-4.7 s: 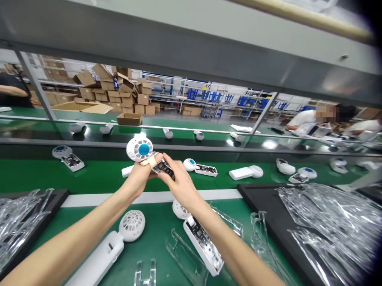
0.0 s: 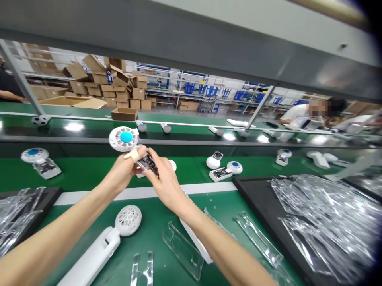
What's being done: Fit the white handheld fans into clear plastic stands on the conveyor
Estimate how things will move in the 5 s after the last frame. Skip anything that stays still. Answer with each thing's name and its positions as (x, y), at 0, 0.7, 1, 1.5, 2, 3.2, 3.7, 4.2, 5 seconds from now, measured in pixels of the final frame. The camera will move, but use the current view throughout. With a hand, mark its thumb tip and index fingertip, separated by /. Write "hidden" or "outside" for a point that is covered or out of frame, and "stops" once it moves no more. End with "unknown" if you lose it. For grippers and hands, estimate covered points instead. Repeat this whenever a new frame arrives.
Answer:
white handheld fan: (136, 151) (100, 155) (89, 157) (89, 157) (89, 157) hidden hidden hidden hidden
white handheld fan: (169, 166) (169, 166) (169, 166) (158, 150) (156, 146) (85, 163) stops
white handheld fan: (214, 160) (214, 160) (214, 160) (214, 160) (214, 160) (162, 160) (156, 152) (169, 148) (180, 149)
clear plastic stand: (147, 163) (104, 164) (89, 163) (89, 163) (89, 163) hidden hidden hidden hidden
clear plastic stand: (220, 225) (220, 225) (218, 212) (192, 156) (162, 158) (115, 165) (115, 165) (115, 165) hidden
clear plastic stand: hidden hidden hidden hidden (233, 240) (221, 227) (224, 185) (173, 158) (192, 160)
left hand: (149, 148)/(150, 152) (107, 144)/(98, 150) (146, 166)/(144, 155) (154, 127)/(152, 127) (155, 126)/(151, 127) (154, 155)/(143, 159) (155, 152)/(145, 142) (176, 130)/(166, 135) (188, 143)/(182, 144)
right hand: (148, 165)/(152, 146) (222, 227)/(223, 220) (219, 222)/(221, 221) (190, 162)/(188, 150) (158, 165)/(164, 146) (228, 233)/(222, 231) (220, 188)/(215, 182) (163, 166)/(172, 148) (193, 146)/(184, 157)

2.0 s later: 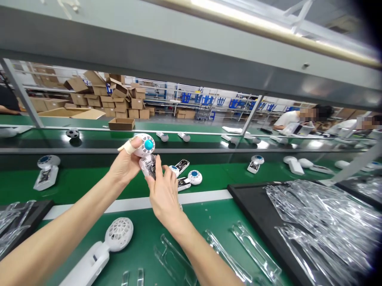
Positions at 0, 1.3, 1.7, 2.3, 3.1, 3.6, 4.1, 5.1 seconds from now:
white handheld fan: (147, 156) (75, 176) (75, 176) (75, 176) (75, 176) (75, 176) (75, 176) hidden
white handheld fan: (180, 167) (154, 170) (148, 162) (157, 159) (168, 160) (121, 165) stops
white handheld fan: (189, 180) (189, 180) (189, 180) (189, 180) (189, 180) (108, 189) (121, 181) (162, 159)
clear plastic stand: (152, 168) (103, 177) (103, 177) (103, 177) hidden hidden hidden hidden
clear plastic stand: (224, 253) (215, 239) (213, 194) (161, 168) (179, 170) (121, 171) stops
clear plastic stand: hidden (224, 246) (224, 246) (224, 246) (224, 246) (214, 236) (166, 175) (166, 168)
left hand: (145, 138)/(142, 139) (148, 165)/(138, 169) (148, 162)/(139, 152) (165, 141)/(158, 146) (179, 153)/(174, 154) (138, 169)/(129, 167) unknown
right hand: (149, 176)/(156, 156) (223, 246)/(217, 243) (212, 197)/(208, 191) (155, 176)/(164, 158) (185, 155)/(177, 166) (219, 245)/(211, 227) (165, 179)/(168, 169) (165, 174)/(171, 157)

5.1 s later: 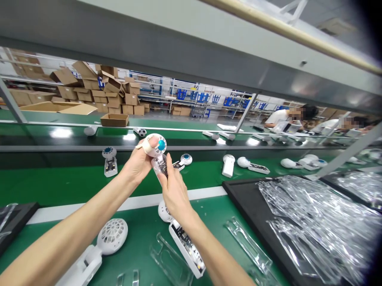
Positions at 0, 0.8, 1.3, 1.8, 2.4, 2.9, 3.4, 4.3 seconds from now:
white handheld fan: (158, 156) (154, 152) (112, 160) (112, 160) (112, 160) hidden hidden hidden
white handheld fan: (182, 162) (182, 162) (182, 162) (195, 165) (222, 170) (227, 166) (161, 156) (135, 163)
white handheld fan: (228, 164) (228, 164) (228, 164) (228, 164) (228, 164) (228, 164) (228, 164) (206, 164)
clear plastic stand: (162, 167) (166, 166) (115, 166) (115, 166) (115, 166) hidden hidden hidden
clear plastic stand: (248, 244) (248, 244) (248, 244) (248, 244) (248, 244) (248, 244) (234, 213) (210, 171)
clear plastic stand: hidden outside (221, 246) (231, 224) (208, 175) (222, 177) (157, 164) (137, 168)
left hand: (160, 138)/(158, 140) (157, 149)/(152, 150) (156, 156)/(150, 154) unknown
right hand: (161, 172)/(167, 155) (221, 196)/(217, 196) (223, 254)/(223, 228) (238, 227)/(227, 231) (198, 181)/(205, 168) (226, 165)/(213, 166) (217, 202)/(227, 203) (195, 170)/(198, 159)

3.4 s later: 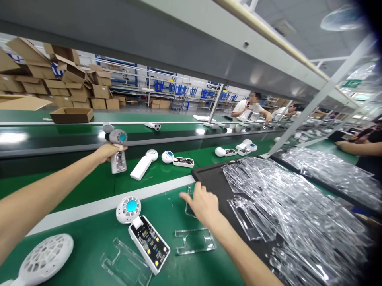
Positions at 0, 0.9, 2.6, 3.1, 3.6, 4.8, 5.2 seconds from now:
white handheld fan: (119, 151) (71, 164) (71, 164) hidden hidden hidden hidden
white handheld fan: (144, 164) (148, 156) (61, 167) (61, 167) hidden hidden hidden
white handheld fan: (177, 159) (177, 159) (130, 169) (162, 153) (179, 156) hidden (49, 166)
white handheld fan: (225, 152) (225, 152) (225, 152) (225, 152) (225, 152) (225, 152) (182, 165)
clear plastic stand: (191, 199) (154, 162) (67, 172) (67, 172) hidden hidden hidden
clear plastic stand: (119, 161) (76, 170) (76, 170) hidden hidden hidden hidden
clear plastic stand: (195, 241) (195, 241) (189, 199) (166, 162) (193, 171) hidden hidden
left hand: (131, 145)/(123, 147) (149, 134)/(148, 135) (127, 158)/(119, 161) (169, 142)/(161, 142) (188, 153)/(183, 156) (149, 156)/(140, 159) (150, 167)/(146, 170)
right hand: (184, 190)/(193, 189) (156, 162)/(162, 150) (192, 192)/(184, 184) (159, 166)/(165, 154) (183, 163)/(182, 155) (270, 190)/(275, 181) (268, 186)/(269, 175)

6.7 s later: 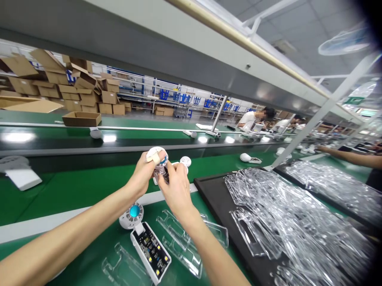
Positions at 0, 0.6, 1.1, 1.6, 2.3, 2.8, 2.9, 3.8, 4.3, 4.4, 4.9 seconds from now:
white handheld fan: (159, 163) (157, 162) (154, 162) (116, 166) (63, 171) (63, 171) (63, 171) (63, 171) hidden hidden hidden
white handheld fan: (232, 167) (232, 167) (232, 167) (232, 167) (146, 168) (177, 165) (182, 164) (171, 161) (85, 177) stops
white handheld fan: (184, 162) (184, 162) (184, 162) (184, 162) (184, 162) (184, 162) (184, 162) (184, 162) (98, 174) (80, 176) (154, 162)
clear plastic stand: (163, 172) (159, 173) (171, 177) (114, 177) (68, 178) (68, 178) (68, 178) hidden hidden hidden hidden
clear plastic stand: (179, 233) (179, 233) (179, 233) (176, 228) (185, 190) (176, 175) (180, 175) (177, 171) (89, 180) stops
clear plastic stand: hidden hidden (191, 215) (191, 215) (191, 215) (191, 215) (191, 215) (191, 215) (178, 203) (181, 192) (162, 168)
right hand: (160, 175)/(164, 161) (164, 185)/(168, 163) (181, 156)/(171, 167) (171, 233)/(172, 220) (180, 197)/(179, 182) (169, 182)/(175, 165) (172, 181)/(178, 162) (179, 168)/(177, 176) (178, 203)/(174, 202) (179, 190)/(173, 189) (162, 163)/(165, 154)

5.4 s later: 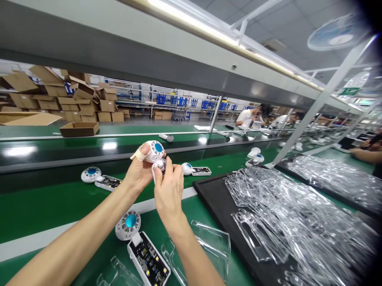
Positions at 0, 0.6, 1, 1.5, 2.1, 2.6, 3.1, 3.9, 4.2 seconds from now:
white handheld fan: (156, 159) (154, 163) (153, 166) (159, 172) (40, 195) (40, 195) (40, 195) hidden hidden
white handheld fan: (196, 169) (196, 169) (196, 169) (175, 174) (160, 177) (161, 174) (156, 168) (154, 165) hidden
clear plastic stand: (160, 169) (161, 176) (163, 178) (169, 182) (89, 182) (89, 182) (89, 182) hidden hidden
clear plastic stand: (212, 237) (212, 237) (212, 237) (212, 237) (203, 231) (176, 178) (159, 180) (168, 179) hidden
clear plastic stand: (204, 253) (204, 253) (204, 253) (204, 253) (204, 253) (204, 253) (204, 253) (204, 253) (195, 248)
left hand: (152, 143)/(154, 145) (152, 140)/(155, 141) (167, 158)/(168, 162) (169, 164)/(169, 165) (152, 170)/(141, 166) (164, 160)/(157, 158) (163, 154)/(158, 155) (168, 163)/(165, 163) unknown
right hand: (157, 165)/(166, 156) (158, 180)/(168, 163) (162, 182)/(171, 163) (187, 169)/(174, 178) (201, 230)/(196, 221) (168, 185)/(173, 172) (162, 188)/(166, 169) (180, 165)/(171, 177) (203, 261)/(195, 237)

